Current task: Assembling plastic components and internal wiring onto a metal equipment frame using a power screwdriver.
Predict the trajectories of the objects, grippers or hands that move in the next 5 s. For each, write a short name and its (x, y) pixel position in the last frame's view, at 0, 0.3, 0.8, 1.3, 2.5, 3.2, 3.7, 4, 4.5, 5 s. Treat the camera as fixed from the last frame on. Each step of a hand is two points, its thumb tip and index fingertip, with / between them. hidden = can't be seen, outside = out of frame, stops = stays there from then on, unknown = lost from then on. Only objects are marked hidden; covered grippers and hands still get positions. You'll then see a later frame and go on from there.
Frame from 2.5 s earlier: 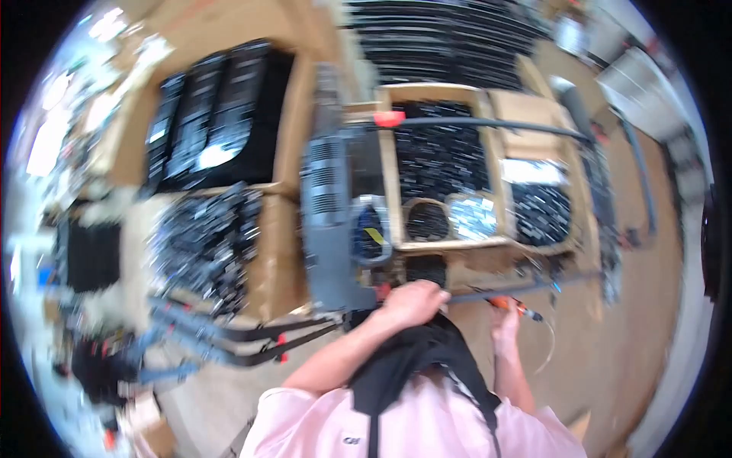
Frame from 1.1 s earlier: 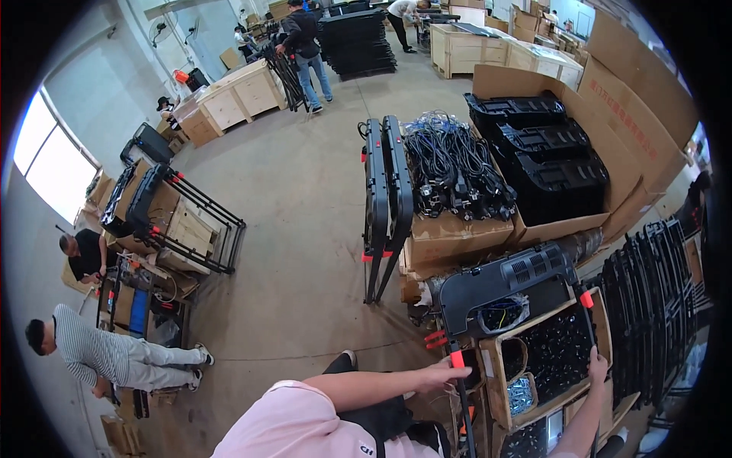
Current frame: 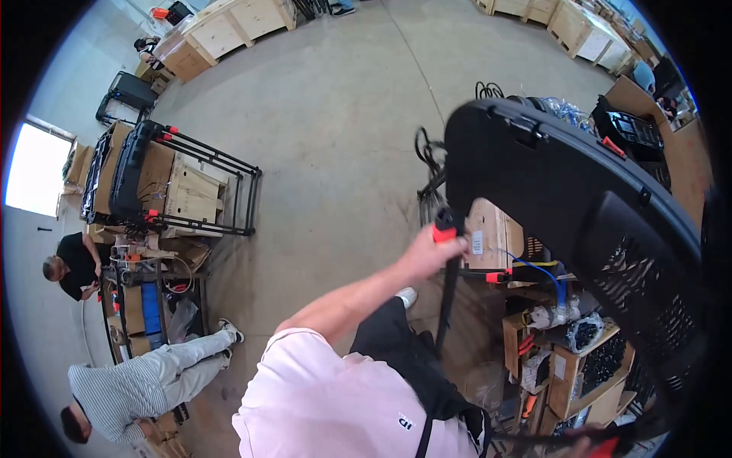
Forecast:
metal frame with black plastic console: (560, 275) (498, 251) (485, 201) (508, 186) hidden hidden (539, 255) stops
black metal frame with red clips: hidden hidden hidden hidden outside outside outside outside outside (594, 451)
left hand: (477, 243)/(481, 238) (428, 180)/(429, 169) (452, 141)/(452, 132) (461, 135)/(455, 125) (483, 340)/(479, 331) outside outside outside outside (618, 374)/(614, 373)
right hand: (589, 454)/(597, 443) (499, 369)/(505, 362) (459, 311)/(465, 304) (467, 295)/(474, 295) outside outside outside outside outside outside

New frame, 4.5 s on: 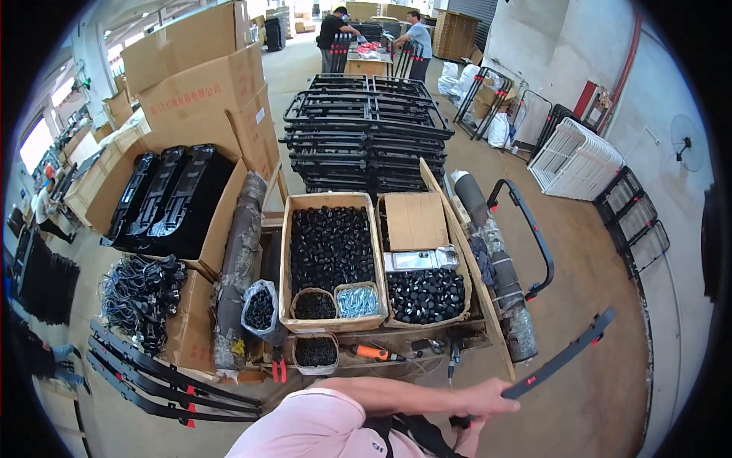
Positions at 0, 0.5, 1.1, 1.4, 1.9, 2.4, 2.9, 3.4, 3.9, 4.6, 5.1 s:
black metal frame with red clips: (532, 372) (428, 267) (359, 284) (372, 294) (402, 289) stops
black pneumatic drill with air hose: (455, 346) (455, 346) (455, 346) (455, 346) (455, 346) (472, 353) (559, 334) (553, 323) (551, 323) stops
left hand: (516, 406)/(508, 406) (277, 286)/(280, 289) (227, 312)/(228, 320) (218, 316)/(212, 311) (315, 303)/(315, 298) (444, 322)/(445, 320) (555, 315)/(554, 317) (557, 315)/(554, 319) (554, 317)/(552, 320) (548, 318)/(547, 320) (554, 316)/(548, 322)
right hand: (495, 399)/(477, 394) (569, 382)/(560, 380) (525, 326)/(523, 330) (481, 348)/(480, 343) (439, 347)/(450, 345) (468, 364)/(473, 362) (549, 347)/(548, 350) (542, 334)/(543, 340) (542, 335)/(544, 334) (535, 339)/(535, 343) (536, 341)/(536, 345)

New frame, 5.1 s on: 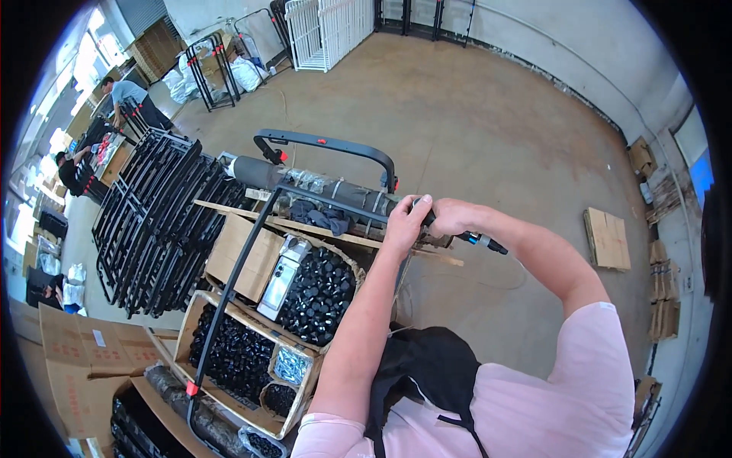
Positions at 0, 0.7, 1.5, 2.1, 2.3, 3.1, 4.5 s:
black pneumatic drill with air hose: (427, 215) (301, 165) (254, 154) (254, 160) (259, 153) (222, 287) (234, 414)
left hand: (425, 195)/(427, 201) (299, 148)/(308, 156) (248, 144)/(258, 148) (249, 148)/(255, 154) (251, 145)/(253, 157) (236, 304)/(260, 294) (228, 400)/(241, 406)
right hand: (436, 233)/(440, 231) (313, 183)/(327, 185) (265, 168)/(275, 168) (269, 176)/(279, 177) (274, 174)/(278, 175) (251, 284)/(241, 269) (257, 413)/(232, 397)

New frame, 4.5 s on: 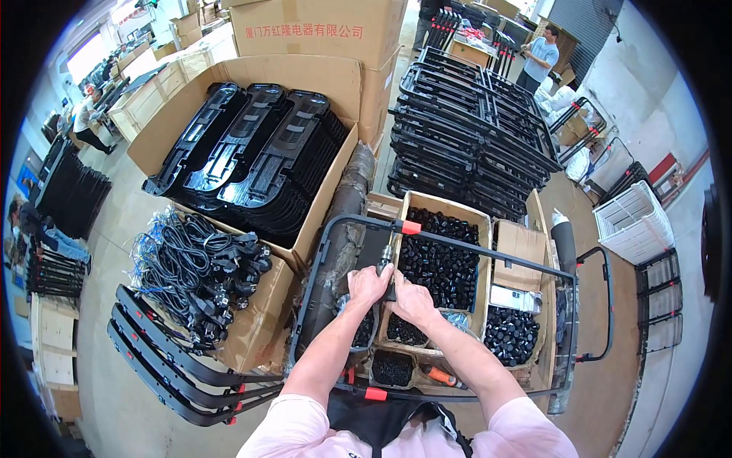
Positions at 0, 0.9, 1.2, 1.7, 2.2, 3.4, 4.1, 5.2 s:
black pneumatic drill with air hose: (389, 282) (391, 276) (389, 275) (388, 279) (388, 284) (401, 284) (404, 280) (400, 285)
left hand: (392, 268)/(373, 276) (395, 262)/(375, 269) (394, 260)/(374, 266) (393, 264)/(372, 269) (392, 270)/(372, 275) (404, 270)/(388, 273) (406, 264)/(390, 265) (406, 272)/(386, 271)
right hand: (389, 305)/(399, 273) (390, 300)/(401, 264) (389, 299)/(395, 271) (388, 302)/(392, 277) (387, 309)/(394, 283) (401, 308)/(412, 279) (403, 300)/(414, 270) (399, 308)/(406, 286)

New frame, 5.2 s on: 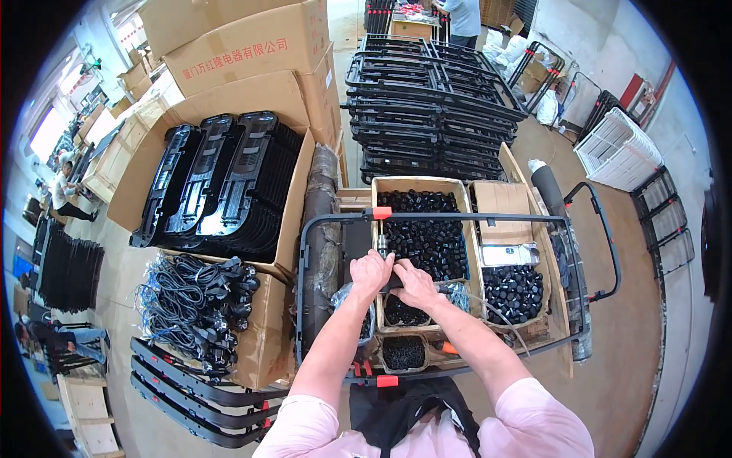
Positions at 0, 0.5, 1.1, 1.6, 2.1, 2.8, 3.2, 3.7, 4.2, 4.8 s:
black pneumatic drill with air hose: (390, 270) (403, 334) (380, 423) (379, 414) (377, 409) (375, 410) (376, 413) (387, 415) (388, 412) (389, 406)
left hand: (393, 256)/(374, 260) (411, 314)/(404, 319) (377, 411)/(376, 414) (378, 401)/(377, 406) (377, 395)/(374, 402) (377, 395)/(373, 398) (377, 399)/(373, 402) (387, 403)/(385, 405) (391, 401)/(388, 404) (390, 393)/(380, 391)
right hand: (395, 292)/(395, 270) (415, 357)/(417, 331) (393, 439)/(389, 419) (387, 433)/(391, 413) (384, 430)/(390, 405) (384, 430)/(385, 416) (384, 433)/(386, 420) (395, 436)/(397, 416) (396, 432)/(401, 408) (396, 427)/(399, 408)

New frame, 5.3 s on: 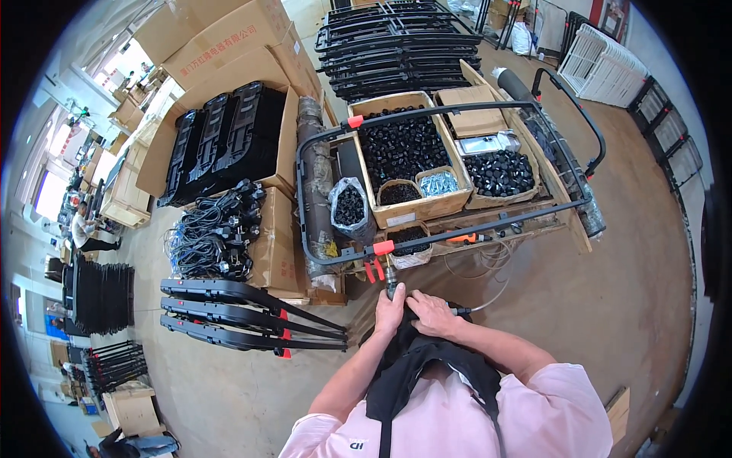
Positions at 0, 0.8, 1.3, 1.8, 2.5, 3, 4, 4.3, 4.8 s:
black pneumatic drill with air hose: (401, 302) (474, 286) (528, 225) (541, 218) (554, 202) (563, 188) stops
black round threaded foot: hidden hidden hidden (483, 192) (502, 137) (515, 99) (522, 104) stops
black round threaded foot: hidden hidden hidden hidden (521, 188) (557, 203) (577, 206) (586, 209) (585, 209)
left hand: (401, 285)/(395, 293) (453, 286)/(451, 285) (485, 189)/(479, 185) (485, 203)/(483, 192) (504, 139)/(503, 136) (519, 99)/(515, 96) (523, 106)/(524, 101) stops
right hand: (415, 322)/(413, 306) (477, 307)/(483, 289) (532, 236)/(540, 226) (542, 241)/(543, 235) (521, 194)/(524, 191) (557, 204)/(558, 203) (576, 209)/(579, 205) (584, 213)/(587, 207) (585, 214)/(587, 206)

